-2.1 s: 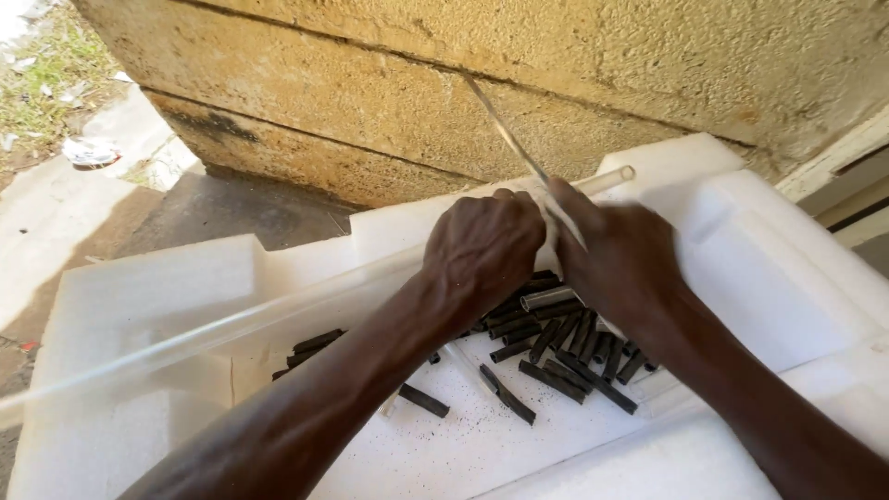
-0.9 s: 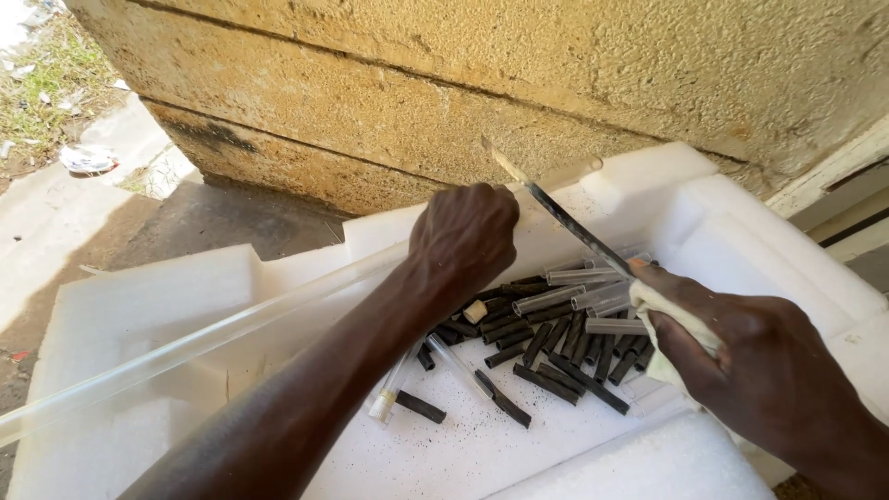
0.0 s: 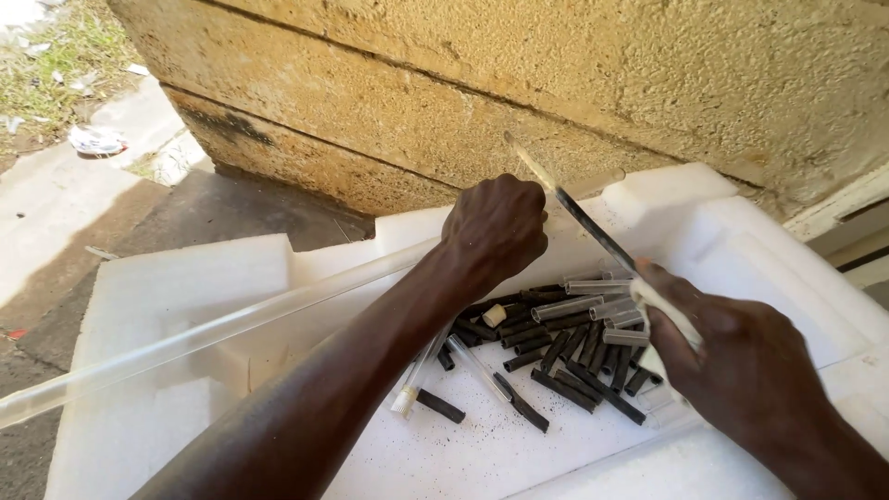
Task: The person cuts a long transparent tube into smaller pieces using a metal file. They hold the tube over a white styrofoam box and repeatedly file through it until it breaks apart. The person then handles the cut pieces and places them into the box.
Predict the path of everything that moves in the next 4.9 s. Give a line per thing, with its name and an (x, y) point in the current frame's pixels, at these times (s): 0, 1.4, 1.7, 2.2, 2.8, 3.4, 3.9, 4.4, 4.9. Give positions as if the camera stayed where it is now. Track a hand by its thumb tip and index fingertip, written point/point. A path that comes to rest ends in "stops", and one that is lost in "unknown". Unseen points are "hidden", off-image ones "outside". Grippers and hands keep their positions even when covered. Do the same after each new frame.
long transparent tube: (299, 297) (286, 284) (291, 311) (287, 298) (295, 284) (280, 287) (306, 294) (279, 283) (270, 277)
metal hacksaw blade: (574, 208) (545, 193) (508, 160) (549, 197) (547, 196) (515, 165) (535, 181) (553, 203) (518, 154)
cream cloth rag: (664, 319) (613, 280) (559, 224) (635, 290) (619, 284) (564, 235) (586, 252) (637, 302) (563, 235)
left hand: (535, 231)/(517, 237) (500, 220)/(509, 238) (506, 207)/(503, 236) (491, 212)/(503, 228) (511, 228)/(496, 234) (504, 234)/(498, 242) (510, 230)/(505, 242) (508, 233)/(498, 235) (504, 227)/(495, 233)
right hand: (658, 313)/(643, 269) (608, 284)/(595, 232) (557, 228)/(548, 188) (628, 300)/(610, 241) (622, 285)/(608, 244) (568, 245)/(560, 213) (582, 257)/(573, 221) (632, 294)/(617, 254) (565, 238)/(557, 207)

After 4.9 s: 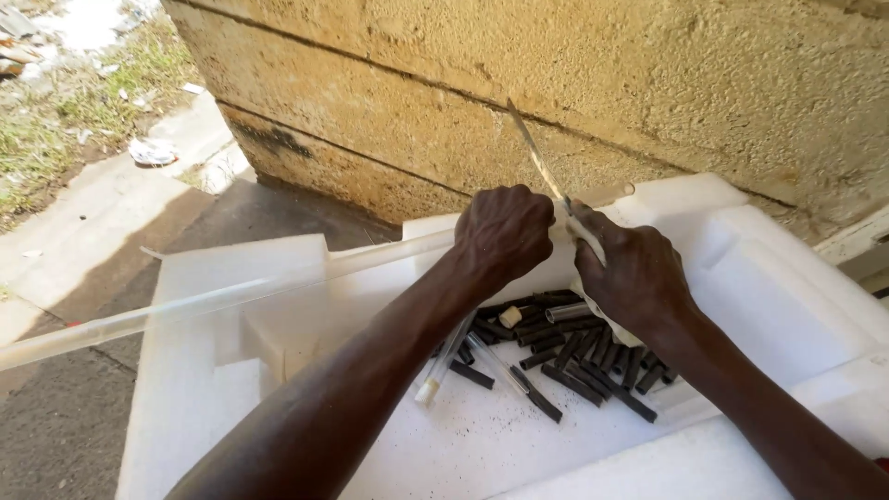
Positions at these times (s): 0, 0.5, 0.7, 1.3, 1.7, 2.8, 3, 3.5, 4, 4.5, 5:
long transparent tube: (313, 274) (327, 260) (327, 267) (340, 256) (281, 270) (212, 267) (220, 271) (251, 277) (289, 261) (334, 255) (297, 259)
metal hacksaw blade: (543, 167) (563, 185) (561, 189) (606, 222) (599, 208) (551, 161) (551, 165) (568, 183) (557, 156) (560, 162) (533, 134)
cream cloth rag: (585, 243) (613, 257) (608, 270) (649, 338) (649, 327) (614, 268) (610, 263) (650, 305) (621, 263) (614, 255) (586, 225)
left hand: (529, 235)/(520, 241) (516, 227)/(514, 230) (516, 226)/(513, 227) (568, 227)/(537, 251) (557, 216)/(538, 247) (512, 191)/(501, 221) (509, 192)/(503, 222) (504, 217)/(498, 212) (517, 224)/(508, 225) (533, 190)/(517, 228) (506, 195)/(519, 221)
right hand: (587, 245)/(580, 217) (610, 266)/(605, 238) (608, 271)/(599, 240) (636, 327)/(637, 271) (639, 320)/(636, 256) (616, 279)/(595, 206) (604, 265)/(590, 202) (650, 304)/(631, 255) (614, 267)/(597, 212) (612, 257)/(601, 195) (593, 235)/(583, 181)

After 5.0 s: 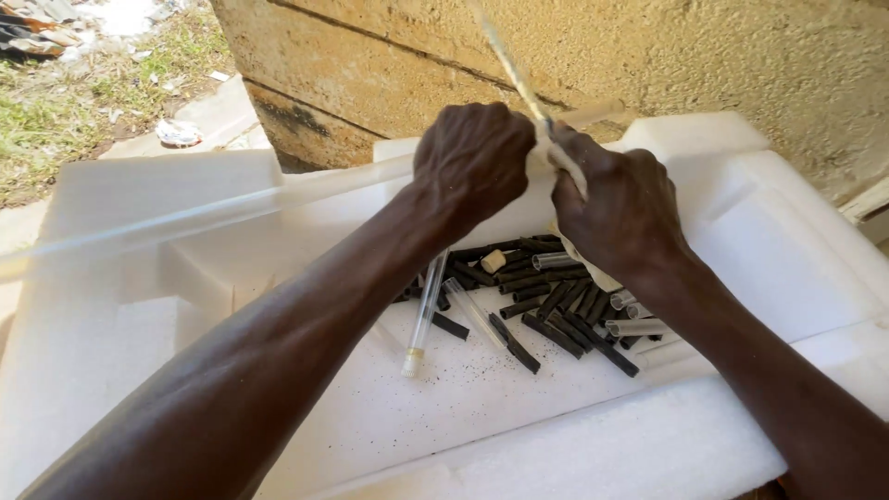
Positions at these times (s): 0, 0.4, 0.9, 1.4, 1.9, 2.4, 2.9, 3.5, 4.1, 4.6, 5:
long transparent tube: (299, 189) (295, 195) (352, 175) (295, 184) (313, 191) (295, 185) (267, 199) (252, 194) (290, 185) (332, 176) (344, 166)
metal hacksaw blade: (518, 79) (553, 139) (570, 137) (538, 104) (552, 100) (534, 92) (563, 47) (613, 181) (435, 326) (453, 338) (453, 338)
cream cloth rag: (565, 169) (651, 273) (628, 254) (591, 208) (594, 199) (580, 190) (634, 187) (786, 313) (587, 313) (602, 283) (602, 283)
left hand: (495, 144)/(504, 167) (498, 135)/(508, 159) (528, 143)/(497, 172) (518, 136)/(500, 154) (518, 141)/(499, 173) (509, 139)/(500, 169) (496, 145)/(504, 166) (504, 122)/(485, 139) (517, 147)/(492, 142) (519, 160)/(483, 170) (521, 165)/(449, 174)
right hand: (570, 178)/(564, 128) (640, 258)/(626, 195) (621, 254)/(610, 188) (590, 206)/(582, 150) (585, 198)/(577, 139) (582, 195)/(570, 135) (624, 182)/(622, 112) (772, 299)/(725, 284) (585, 319)/(561, 284) (555, 149)/(571, 127) (538, 163)/(557, 147)

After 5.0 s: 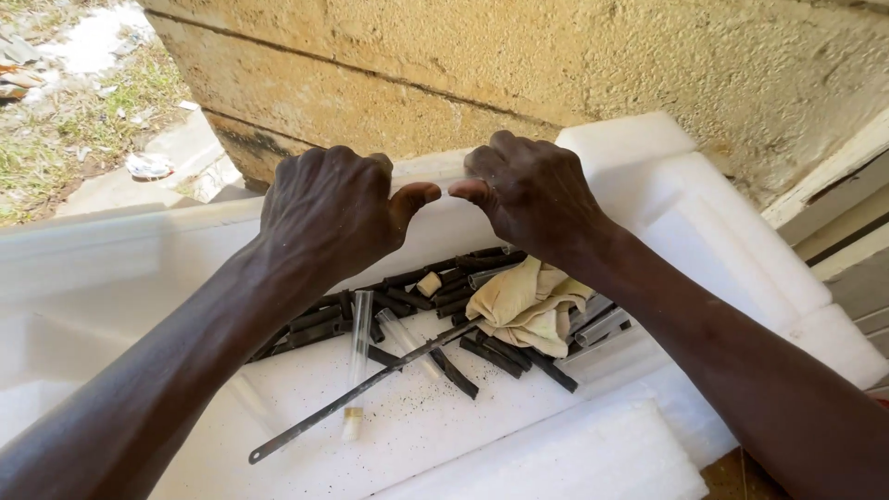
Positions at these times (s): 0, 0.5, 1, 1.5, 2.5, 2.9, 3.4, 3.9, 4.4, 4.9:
long transparent tube: (243, 212) (225, 217) (220, 217) (216, 217) (231, 232) (209, 246) (216, 254) (209, 258) (199, 256) (207, 251)
left hand: (430, 194)/(363, 208) (438, 187)/(375, 212) (442, 184)/(376, 210) (440, 178)/(377, 203) (443, 175)/(391, 193) (441, 170)/(399, 188) (449, 164)/(408, 179) (428, 176)/(402, 172) (420, 156)/(379, 196) (416, 157)/(383, 186)
right hand: (450, 189)/(473, 169) (448, 187)/(479, 176) (446, 186)/(480, 178) (444, 182)/(478, 175) (456, 169)/(485, 176) (472, 173)/(478, 167) (441, 214)/(467, 172) (532, 138)/(537, 153) (549, 141)/(544, 169) (487, 193)/(492, 185)

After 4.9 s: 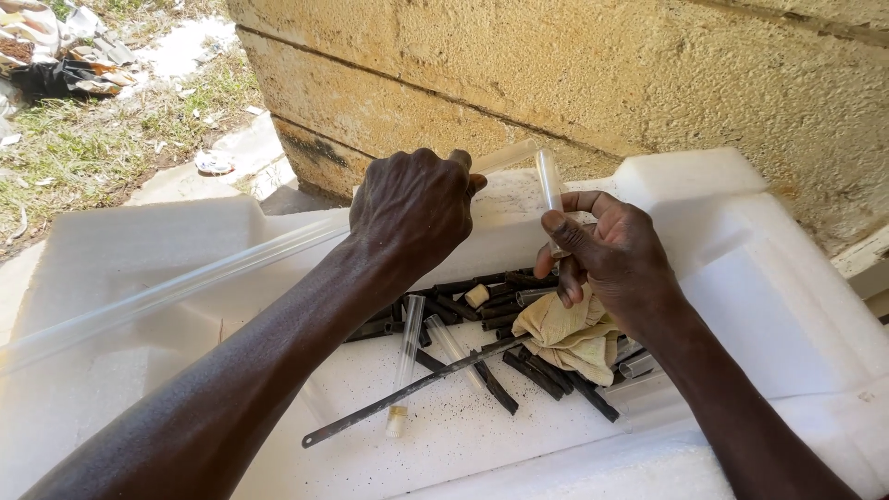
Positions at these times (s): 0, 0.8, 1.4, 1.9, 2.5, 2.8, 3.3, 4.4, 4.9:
long transparent tube: (285, 246) (285, 243) (285, 251) (271, 247) (279, 257) (296, 273) (275, 247) (283, 276) (278, 278)
left hand: (479, 177)/(444, 201) (487, 184)/(450, 193) (507, 196)/(456, 229) (482, 189)/(455, 194) (508, 200)/(482, 206) (537, 237)/(503, 238) (486, 187)/(461, 214) (539, 182)/(485, 228) (523, 217)/(516, 204)
right hand: (548, 217)/(551, 209) (556, 210)/(561, 219) (664, 160)/(654, 182) (543, 223)/(553, 219) (529, 231)/(510, 267) (536, 225)/(516, 258) (572, 202)/(558, 243) (535, 227)/(519, 264) (559, 212)/(543, 237)

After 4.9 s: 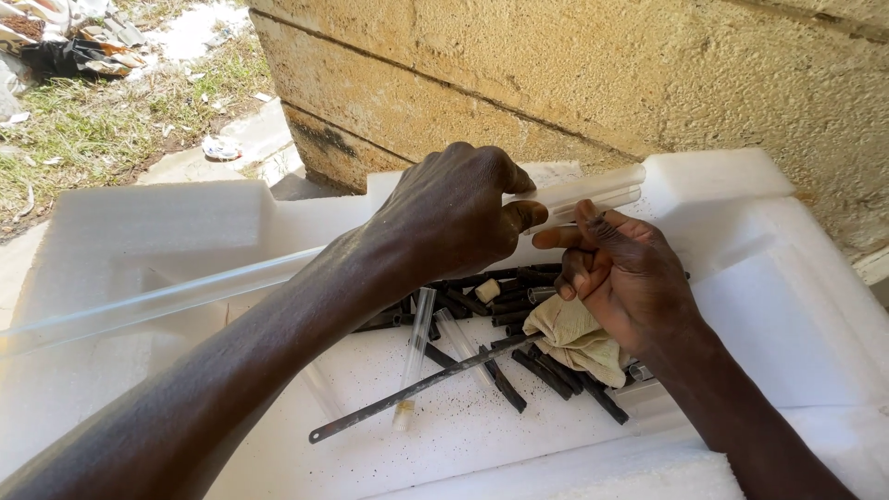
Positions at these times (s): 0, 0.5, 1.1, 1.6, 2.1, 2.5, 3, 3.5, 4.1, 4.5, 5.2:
long transparent tube: (292, 265) (289, 268) (314, 261) (222, 252) (542, 198) (209, 238) (299, 259) (189, 237) (179, 232) (292, 221) (290, 227)
short transparent tube piece: hidden hidden hidden hidden hidden hidden hidden hidden hidden (706, 187) (557, 178)
left hand: (545, 213)/(537, 199) (539, 206)/(507, 250) (540, 215)/(515, 249) (495, 172)/(492, 181) (500, 209)/(485, 237) (494, 167)/(488, 187) (532, 222)/(544, 235) (479, 184)/(478, 189) (529, 224)/(525, 249) (516, 211)/(520, 201) (521, 227)/(493, 216)
right hand: (582, 209)/(563, 234) (582, 213)/(576, 264) (585, 213)/(593, 265) (624, 191)/(601, 214) (731, 157)/(708, 171) (587, 219)/(568, 217) (578, 217)/(563, 249) (622, 201)/(625, 175) (692, 171)/(676, 226) (751, 156)/(702, 192) (586, 195)/(564, 170)

